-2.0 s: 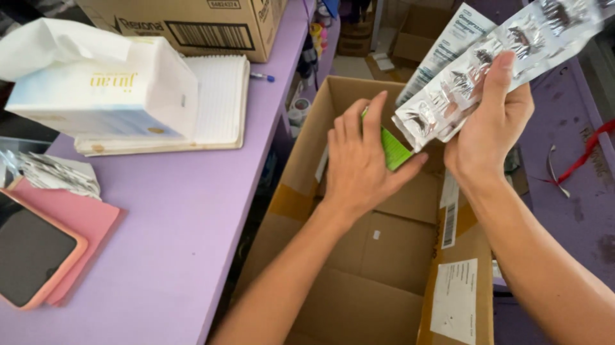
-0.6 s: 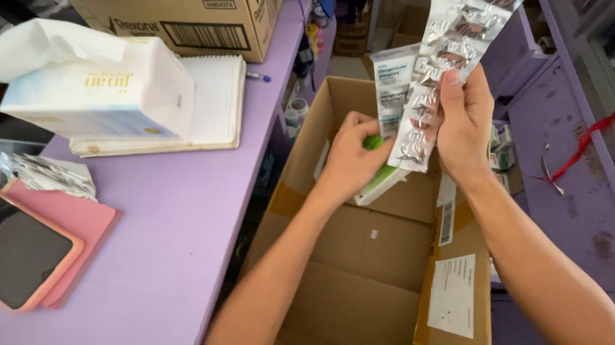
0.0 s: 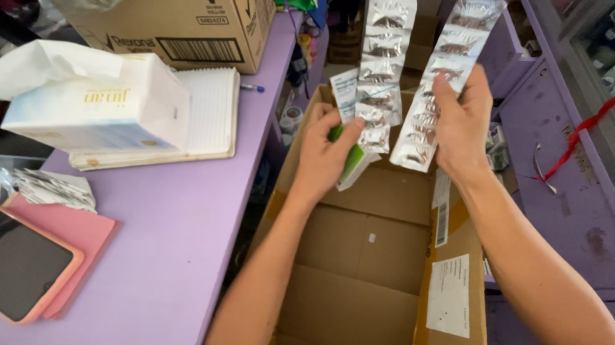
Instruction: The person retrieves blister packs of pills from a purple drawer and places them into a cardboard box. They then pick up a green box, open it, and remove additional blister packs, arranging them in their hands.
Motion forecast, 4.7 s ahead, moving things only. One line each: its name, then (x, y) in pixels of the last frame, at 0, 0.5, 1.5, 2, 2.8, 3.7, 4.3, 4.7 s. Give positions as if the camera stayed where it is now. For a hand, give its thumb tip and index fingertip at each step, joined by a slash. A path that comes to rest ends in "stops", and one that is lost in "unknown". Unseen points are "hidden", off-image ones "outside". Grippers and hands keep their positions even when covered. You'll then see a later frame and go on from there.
green and white medicine box: (353, 163) (355, 170) (356, 140) (360, 144) (348, 165) (351, 188) (353, 186) (349, 182)
long silver foil pill strip: (444, 84) (430, 129) (433, 82) (388, 118) (445, 85) (491, 88) (430, 75) (396, 80)
long silver foil pill strip: (382, 72) (409, 81) (455, 92) (408, 106) (333, 64) (377, 95) (380, 86) (374, 76)
gold blister pack with printed silver back: (350, 96) (365, 103) (389, 89) (369, 118) (359, 116) (381, 153) (387, 151) (379, 145)
left hand: (361, 123)/(361, 121) (371, 135)/(371, 135) (380, 164)/(342, 89) (375, 161)/(353, 90) (337, 140)/(356, 116) (353, 146)/(373, 151) (361, 152)/(379, 131) (356, 144)/(377, 126)
right hand: (439, 78)/(439, 66) (452, 71)/(428, 55) (400, 107)/(409, 95) (363, 150)/(369, 113) (429, 103)/(443, 61) (493, 86)/(526, 64) (417, 104)/(413, 87) (405, 98)/(413, 65)

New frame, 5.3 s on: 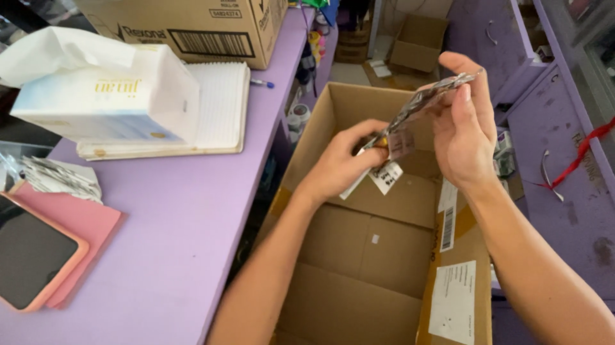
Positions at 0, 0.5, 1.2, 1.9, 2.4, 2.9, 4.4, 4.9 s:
green and white medicine box: (365, 174) (377, 158) (381, 158) (380, 172) (360, 191) (362, 190) (363, 171) (365, 185)
long silver foil pill strip: (428, 99) (407, 127) (403, 128) (412, 136) (411, 105) (422, 98) (395, 73) (420, 60)
long silver foil pill strip: (418, 107) (401, 136) (398, 133) (407, 140) (404, 107) (413, 101) (380, 68) (399, 58)
gold blister pack with printed silver back: (398, 144) (398, 164) (404, 162) (405, 171) (403, 159) (394, 152) (382, 125) (390, 117)
left hand: (381, 156)/(394, 136) (392, 173)/(385, 123) (398, 172)/(385, 124) (390, 179)/(402, 153) (375, 163)/(394, 161) (363, 147)/(388, 145) (346, 106)/(373, 111) (369, 139)/(389, 112)
right hand: (464, 86)/(449, 66) (422, 117)/(413, 96) (420, 105)/(405, 96) (475, 74)/(397, 90) (432, 101)/(438, 53) (417, 113)/(413, 101) (411, 131)/(436, 68) (409, 108)/(429, 83)

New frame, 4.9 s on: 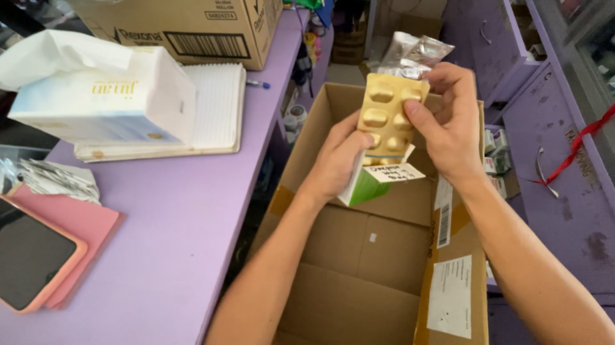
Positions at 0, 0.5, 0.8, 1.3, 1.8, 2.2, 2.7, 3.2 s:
green and white medicine box: (367, 183) (364, 176) (359, 175) (357, 192) (357, 196) (355, 198) (368, 173) (435, 138)
long silver foil pill strip: (421, 58) (374, 52) (358, 52) (405, 86) (401, 93) (406, 94) (349, 49) (452, 12)
long silver foil pill strip: (400, 56) (358, 52) (344, 54) (389, 81) (395, 93) (401, 95) (346, 51) (448, 14)
gold blister pack with printed silver back: (391, 115) (363, 112) (351, 113) (379, 137) (382, 144) (385, 147) (357, 110) (442, 72)
left hand: (371, 138)/(390, 110) (347, 112)/(364, 100) (335, 119)/(353, 102) (365, 143)/(383, 120) (369, 146)/(387, 125) (368, 147)/(385, 148) (339, 117)/(356, 107) (450, 87)/(454, 73)
right hand: (411, 106)/(431, 81) (407, 128)/(411, 73) (405, 151)/(379, 96) (419, 103)/(419, 98) (422, 99)/(424, 84) (426, 97)/(409, 97) (394, 163)/(387, 96) (434, 123)/(441, 92)

